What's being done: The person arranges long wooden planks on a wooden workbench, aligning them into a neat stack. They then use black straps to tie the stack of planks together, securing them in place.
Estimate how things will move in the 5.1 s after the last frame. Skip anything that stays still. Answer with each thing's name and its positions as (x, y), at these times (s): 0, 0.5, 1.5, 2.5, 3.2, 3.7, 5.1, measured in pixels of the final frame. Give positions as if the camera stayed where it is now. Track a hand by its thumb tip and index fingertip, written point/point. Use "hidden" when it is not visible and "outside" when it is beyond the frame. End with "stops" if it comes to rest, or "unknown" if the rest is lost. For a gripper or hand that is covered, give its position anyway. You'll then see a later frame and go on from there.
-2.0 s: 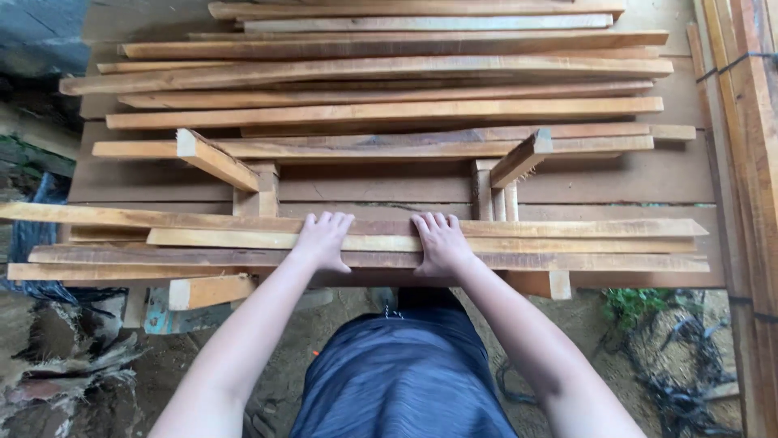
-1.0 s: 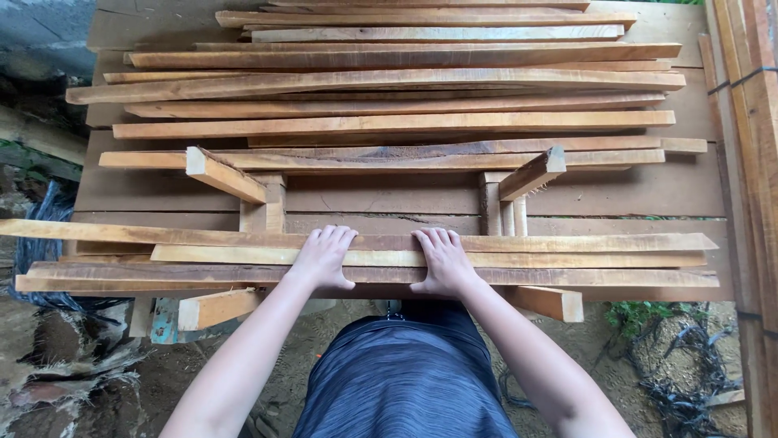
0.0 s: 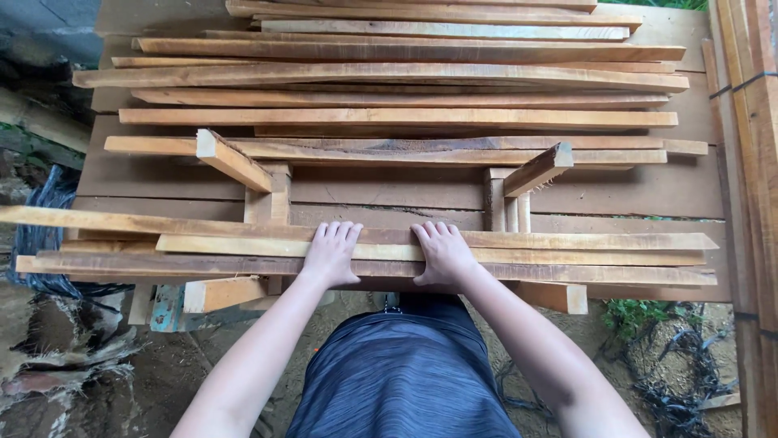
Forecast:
stack of long wooden planks: (383, 252) (381, 253) (384, 254) (386, 247) (340, 240) (344, 249) (360, 255)
left hand: (353, 281)/(358, 224) (358, 280)/(358, 227) (364, 285)/(361, 227) (410, 249)/(388, 227) (488, 226)/(462, 220) (492, 226)/(464, 222) (617, 229)/(597, 224)
right hand: (418, 284)/(416, 226) (418, 283)/(416, 225) (417, 287)/(416, 225) (450, 255)/(451, 211) (551, 258)/(566, 215) (705, 235)/(659, 239) (654, 221)/(634, 217)

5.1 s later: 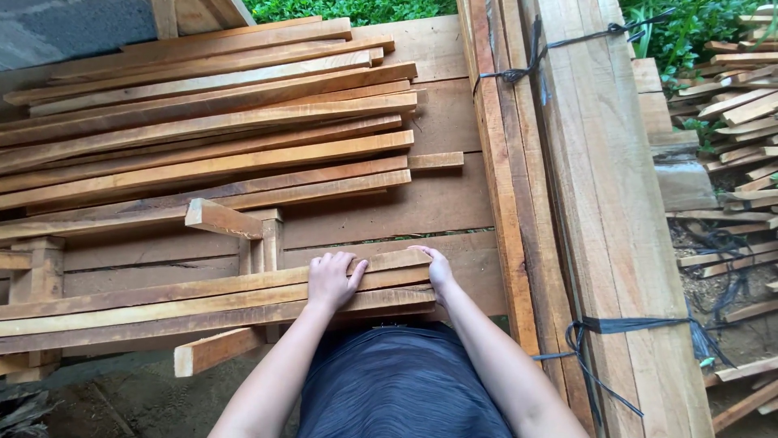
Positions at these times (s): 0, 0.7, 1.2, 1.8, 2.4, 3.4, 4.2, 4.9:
stack of long wooden planks: (152, 313) (152, 318) (152, 318) (170, 309) (184, 311) (184, 311) (146, 281) outside
left hand: (365, 264)/(355, 259) (359, 261)/(351, 259) (244, 258)/(246, 255) (177, 294)/(173, 290) (111, 345)/(96, 291) (31, 364)/(64, 362) (32, 282)/(72, 286) outside
right hand: (423, 248)/(409, 245) (443, 234)/(438, 239) (263, 277)/(265, 269) (220, 287)/(246, 284) (117, 328)/(168, 281) (186, 335)/(213, 335) (206, 260)/(223, 265) outside

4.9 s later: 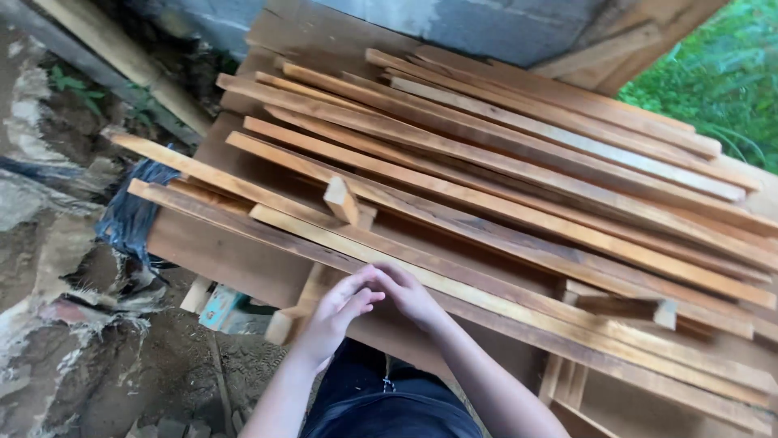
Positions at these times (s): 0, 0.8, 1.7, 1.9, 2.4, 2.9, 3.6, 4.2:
stack of long wooden planks: (438, 283) (382, 256) (396, 257) (393, 261) (387, 259) (404, 276) (441, 299) (449, 305)
left hand: (370, 290)/(378, 270) (234, 198)/(255, 233) (244, 210)/(260, 232) (233, 213)/(257, 225) (216, 208)/(245, 224) (291, 245)/(292, 230) (408, 315)/(436, 271) (416, 319)/(440, 275)
right hand: (370, 272)/(363, 264) (248, 217)/(286, 216) (259, 213)/(276, 218) (262, 206)/(281, 216) (242, 195)/(269, 204) (340, 284)/(342, 268) (477, 351)/(507, 301) (471, 345)/(500, 292)

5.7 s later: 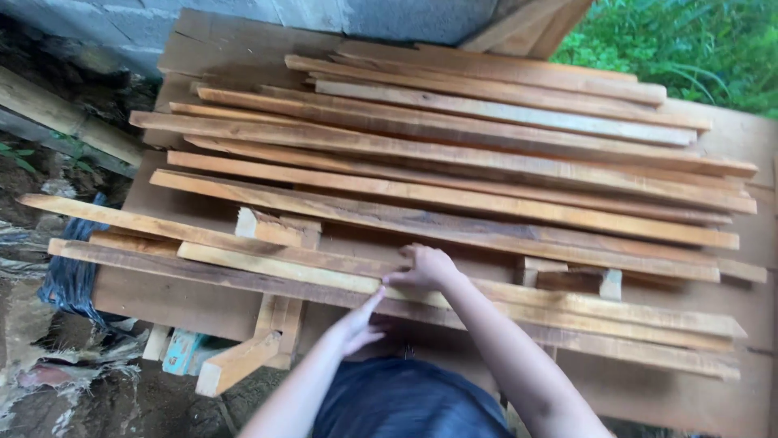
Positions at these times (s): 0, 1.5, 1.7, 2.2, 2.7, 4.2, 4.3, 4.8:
left hand: (385, 282)/(376, 296) (383, 316)/(410, 268) (397, 324)/(405, 267) (308, 285)/(306, 274) (234, 284)/(224, 255) (105, 287)/(103, 279) (112, 290)/(107, 282) (98, 286)/(100, 285)
right hand: (388, 283)/(400, 254) (439, 334)/(441, 275) (422, 330)/(434, 275) (304, 311)/(306, 292) (258, 281)/(266, 248) (153, 270)/(165, 265) (144, 270)/(149, 265) (147, 271)/(159, 267)

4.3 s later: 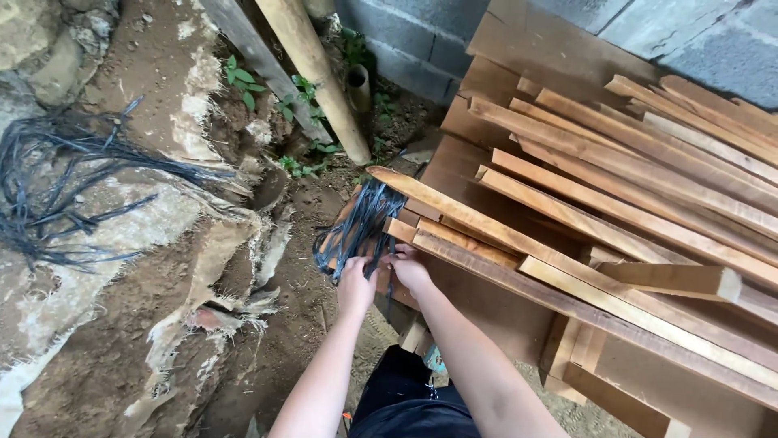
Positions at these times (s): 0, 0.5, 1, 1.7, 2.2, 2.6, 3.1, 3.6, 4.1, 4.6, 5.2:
black plastic strap: hidden (379, 272) (381, 257) (372, 253) (552, 229) (560, 244) (528, 238) (562, 339) (575, 324) (571, 312) (567, 313)
left hand: (379, 273)/(371, 261) (367, 265)/(363, 262) (368, 263)/(366, 259) (375, 276)/(376, 276) (377, 279)/(371, 265) (427, 286)/(419, 282) (476, 288)/(488, 280) (492, 283)/(499, 278) (511, 297)/(519, 309) (525, 328)/(538, 328) (547, 348)/(553, 369)
right hand: (388, 256)/(388, 250) (385, 256)/(390, 254) (381, 247)/(387, 257) (370, 265)/(369, 257) (561, 216)/(553, 208) (561, 236)/(557, 240) (532, 238)/(524, 241) (524, 242)/(530, 246) (542, 244)/(538, 244) (559, 260)/(553, 257) (588, 288)/(573, 277)

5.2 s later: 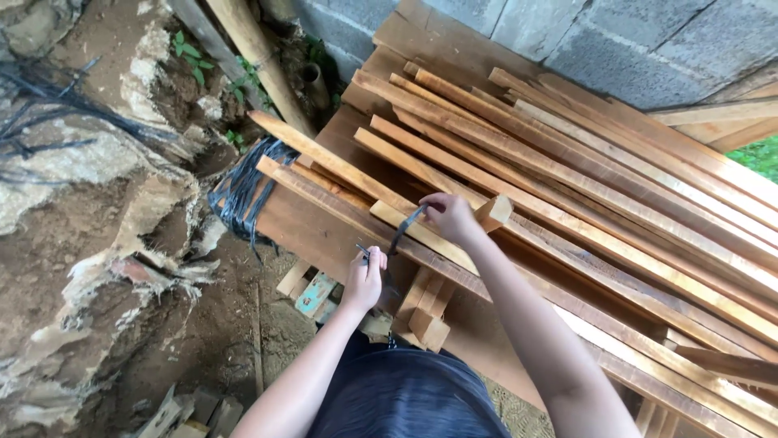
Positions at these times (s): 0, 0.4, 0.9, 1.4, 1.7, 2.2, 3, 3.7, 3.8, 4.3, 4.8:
black plastic strap: (404, 227) (413, 208) (407, 179) (418, 198) (422, 202) (431, 218) (423, 206) (413, 214) (412, 211) (418, 211) (415, 217)
left hand: (373, 248)/(379, 271) (391, 218)/(402, 232) (415, 192)/(427, 195) (416, 213)/(421, 217) (438, 192)/(432, 192) (443, 214)/(452, 202) (427, 197)/(416, 209) (423, 214)/(417, 220) (419, 213)/(414, 217) (420, 203)/(411, 211) (411, 222)/(408, 243)
right hand: (430, 213)/(421, 203) (438, 176)/(423, 181) (439, 181)/(432, 180) (418, 202)/(415, 205) (415, 213)/(414, 212) (422, 207)/(419, 198) (432, 190)/(424, 200) (423, 217)/(416, 209) (421, 214)/(416, 213) (426, 199)/(422, 204) (420, 200)/(418, 207)

